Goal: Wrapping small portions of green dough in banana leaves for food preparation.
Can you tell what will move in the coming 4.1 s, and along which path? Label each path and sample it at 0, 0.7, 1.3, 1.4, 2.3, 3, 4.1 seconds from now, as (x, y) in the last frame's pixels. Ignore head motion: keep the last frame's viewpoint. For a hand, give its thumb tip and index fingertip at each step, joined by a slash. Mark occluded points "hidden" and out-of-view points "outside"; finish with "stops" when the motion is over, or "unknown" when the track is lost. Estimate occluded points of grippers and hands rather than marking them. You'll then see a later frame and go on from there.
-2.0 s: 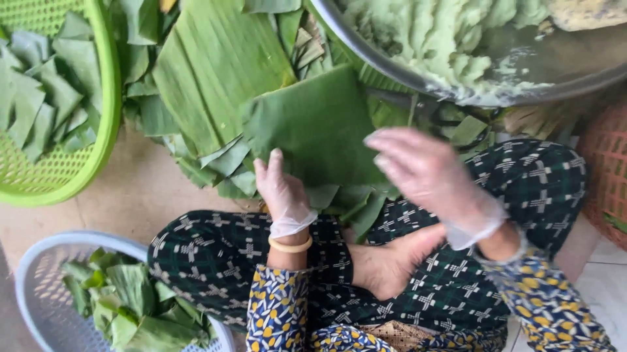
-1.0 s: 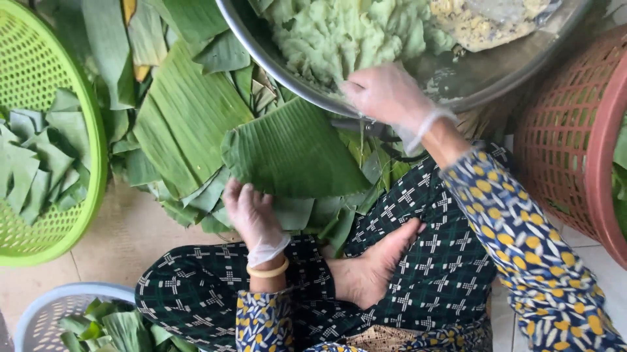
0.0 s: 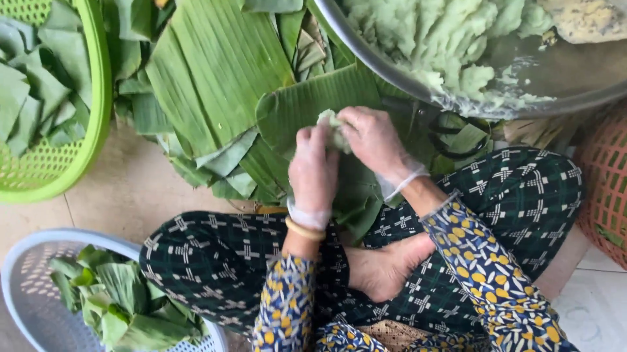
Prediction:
left hand: (332, 153)/(328, 130) (330, 133)/(326, 121) (311, 149)/(307, 129) (309, 147)/(299, 121) (338, 135)/(332, 127) (348, 128)/(342, 121) (331, 142)/(326, 129)
right hand: (343, 129)/(335, 124) (349, 131)/(341, 110) (471, 67)/(489, 9) (389, 109)/(376, 102) (379, 118)/(375, 84) outside unknown

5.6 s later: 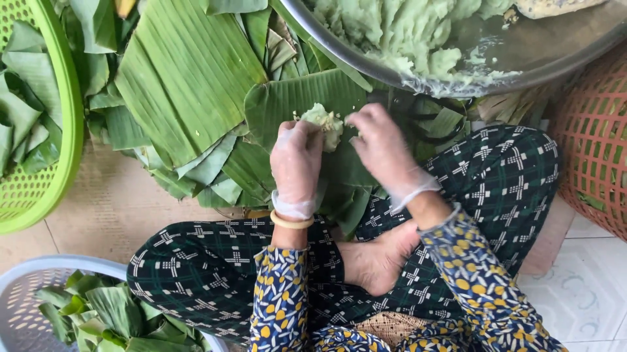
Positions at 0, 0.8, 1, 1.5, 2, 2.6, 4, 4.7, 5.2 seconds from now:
dark green banana leaf wrapper: (315, 112) (315, 112) (312, 118) (307, 120) (311, 121) (326, 125) (314, 137) (291, 136) (299, 132)
left hand: (322, 137)/(319, 134) (310, 148)/(304, 138) (301, 157)/(293, 148) (273, 149)/(266, 138) (268, 154)/(263, 140) (341, 109)/(323, 75) (311, 142)/(305, 111) (237, 165)/(232, 150) (241, 196)/(235, 179)
right hand: (357, 138)/(346, 122) (354, 148)/(347, 134) (350, 150)/(342, 148) (269, 126)/(270, 80) (265, 127)/(263, 82) (342, 132)/(333, 114) (329, 138)/(318, 121) (270, 130)/(263, 89) (259, 124)/(257, 84)

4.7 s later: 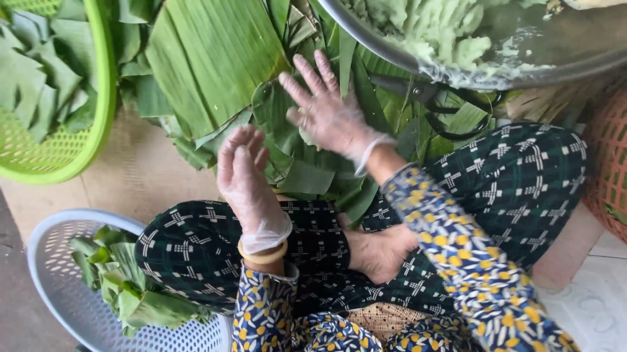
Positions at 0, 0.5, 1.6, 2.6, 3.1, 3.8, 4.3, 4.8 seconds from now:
dark green banana leaf wrapper: (309, 122) (318, 119) (319, 127) (330, 126) (363, 120) (345, 126) (329, 115) (319, 124)
small portion of green dough: (337, 126) (337, 126) (337, 126) (337, 126) (370, 127) hidden hidden hidden
left hand: (248, 148)/(245, 132) (250, 179)/(245, 161) (271, 153)/(264, 130) (294, 140)/(262, 113) (345, 124)/(340, 97) (345, 104)/(342, 94) (328, 97)/(330, 78) (298, 108)/(296, 98)
right hand: (287, 114)/(284, 70) (277, 107)/(278, 64) (322, 107)/(309, 71) (353, 103)/(351, 64) (388, 122)/(394, 88) (356, 141)/(357, 101) (324, 102)/(330, 65) (306, 115)/(314, 72)

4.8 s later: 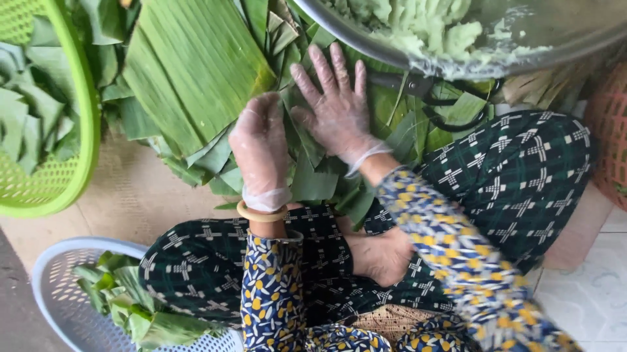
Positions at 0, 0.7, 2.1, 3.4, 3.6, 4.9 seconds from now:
dark green banana leaf wrapper: (304, 122) (299, 121) (317, 184) (243, 127) (246, 134) (263, 134)
small portion of green dough: hidden hidden hidden (268, 117) (272, 130) (285, 132)
black scissors: (419, 86) (419, 86) (436, 152) (371, 218) (339, 204) (402, 133)
left hand: (279, 107)/(276, 98) (274, 113)/(278, 97) (299, 180)/(297, 175) (198, 145)/(213, 125) (198, 156)/(212, 132) (223, 145)/(235, 132)
right hand: (290, 112)/(294, 66) (276, 110)/(269, 68) (456, 211)/(465, 131) (373, 231)/(356, 215) (336, 213)/(326, 196) (419, 152)/(417, 113)

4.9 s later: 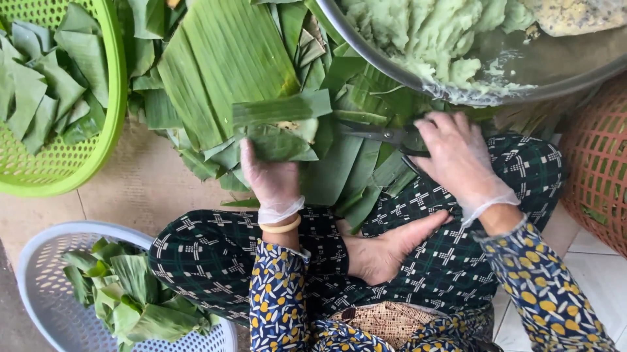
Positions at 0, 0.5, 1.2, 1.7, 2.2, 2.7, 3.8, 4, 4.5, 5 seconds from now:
dark green banana leaf wrapper: (279, 129) (275, 129) (273, 126) (272, 128) (278, 125) (279, 125) (246, 168) (253, 164) (265, 189) (28, 91)
black scissors: (402, 137) (389, 134) (358, 128) stops
small banana leaf strip: (343, 76) (339, 71) (316, 118) (310, 128) (305, 138) (311, 134) hidden hidden hidden hidden
left hand: (241, 137)/(252, 126) (249, 137)/(257, 128) (273, 129)/(264, 125) (284, 130)/(266, 127) (283, 131)/(266, 130) (291, 129)/(266, 126) (240, 172)/(242, 123) (239, 174)/(250, 129) (214, 194)/(249, 158) (14, 155)/(40, 118)
right hand: (415, 157)/(415, 122) (350, 82)/(356, 79) (298, 133)/(299, 137) (298, 113)/(284, 107) (324, 144)/(329, 149) (323, 143)/(338, 158) (251, 178)/(244, 125) (258, 173)/(252, 124) (276, 167)/(273, 120) (349, 177)/(345, 148)

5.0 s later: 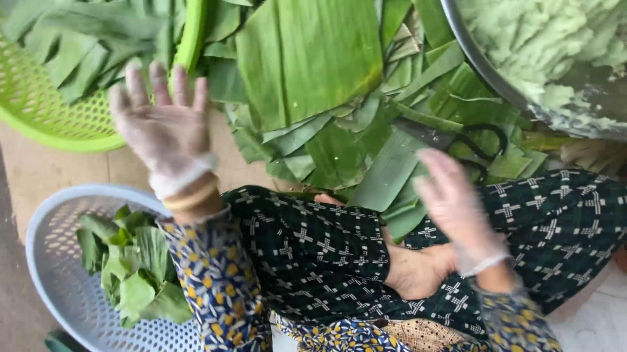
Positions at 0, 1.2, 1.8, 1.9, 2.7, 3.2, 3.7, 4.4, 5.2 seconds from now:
black scissors: (446, 140) (543, 209) (582, 260) (573, 252) outside outside outside stops
bunch of banana leaf scraps: (377, 166) (377, 166) (401, 151) (413, 154) (444, 148) (532, 178) stops
curled dark banana leaf: hidden hidden hidden hidden hidden hidden hidden (391, 106) (445, 133)
left hand: (108, 95)/(130, 64) (408, 179)/(432, 147) (408, 136)/(439, 108) (415, 149)/(445, 117) (402, 172)/(416, 144) (409, 205)/(412, 192) (427, 179)/(422, 143) (410, 187)/(412, 179) (439, 269)/(458, 241)
right hand: (417, 183)/(418, 154) (562, 251)/(565, 216) (558, 283)/(563, 262) (553, 275)/(559, 257) (564, 255)/(577, 244) (516, 143)/(526, 139) (501, 170)/(498, 168) (513, 160)/(513, 140) (444, 222)/(444, 203)

